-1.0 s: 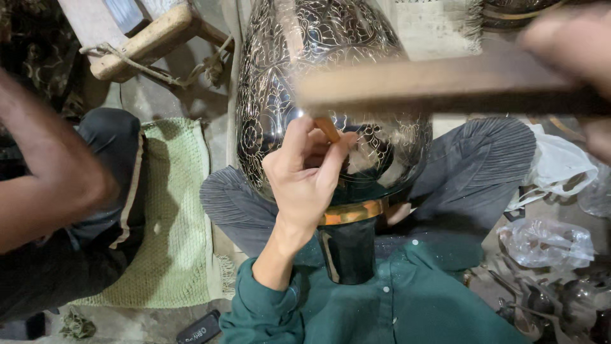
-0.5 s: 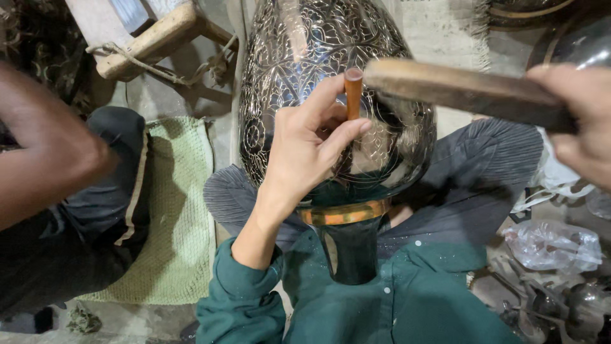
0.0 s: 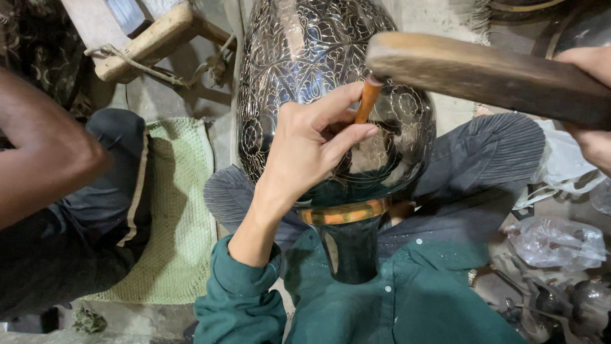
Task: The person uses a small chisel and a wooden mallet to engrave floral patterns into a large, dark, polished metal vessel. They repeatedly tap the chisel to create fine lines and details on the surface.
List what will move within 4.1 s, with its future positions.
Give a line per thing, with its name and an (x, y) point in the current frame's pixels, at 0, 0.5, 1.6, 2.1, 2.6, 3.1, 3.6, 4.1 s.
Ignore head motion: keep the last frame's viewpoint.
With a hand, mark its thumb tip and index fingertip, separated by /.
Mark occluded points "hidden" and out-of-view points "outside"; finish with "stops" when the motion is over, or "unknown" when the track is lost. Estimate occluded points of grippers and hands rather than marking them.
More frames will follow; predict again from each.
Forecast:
small orange-handled chisel: (367, 103) (387, 123) (414, 139) (381, 117) (392, 136) (359, 118) (328, 139) (324, 121)
flat wooden mallet stick: (487, 78) (501, 130) (531, 158) (544, 106) (528, 157) (470, 66) (416, 98) (465, 100)
left hand: (373, 128)/(371, 84) (387, 150)/(401, 100) (401, 160)/(438, 125) (378, 145)/(391, 96) (387, 162)/(409, 123) (365, 140)/(361, 101) (346, 138)/(331, 130) (347, 131)/(326, 104)
right hand: (548, 116)/(541, 76) (496, 186)/(520, 157) (500, 199)/(528, 181) (523, 162)/(544, 127) (504, 183)/(532, 171) (530, 106)/(533, 55) (515, 88)/(481, 32) (560, 129)/(533, 72)

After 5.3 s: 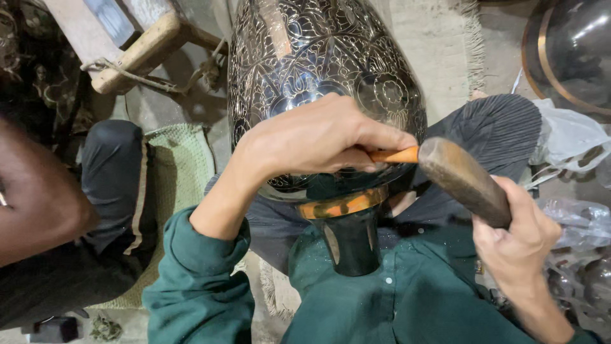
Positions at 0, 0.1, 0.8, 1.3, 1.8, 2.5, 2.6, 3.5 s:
small orange-handled chisel: (393, 156) (397, 161) (393, 154) (366, 113) (356, 117) (344, 109) (352, 111) (358, 123)
flat wooden mallet stick: (466, 182) (502, 196) (468, 180) (571, 184) (514, 90) (464, 135) (450, 142) (469, 107)
left hand: (374, 169)/(412, 144) (379, 176)/(418, 150) (376, 166)/(408, 145) (360, 140)/(373, 89) (352, 142)/(360, 93) (356, 135)/(350, 86) (360, 136)/(356, 81) (356, 142)/(358, 98)
right hand: (473, 197)/(506, 183) (465, 200)/(494, 186) (476, 204)/(501, 191) (532, 172)/(557, 153) (497, 154)/(506, 115) (497, 179)/(496, 133) (491, 181)/(485, 137) (532, 147)/(516, 102)

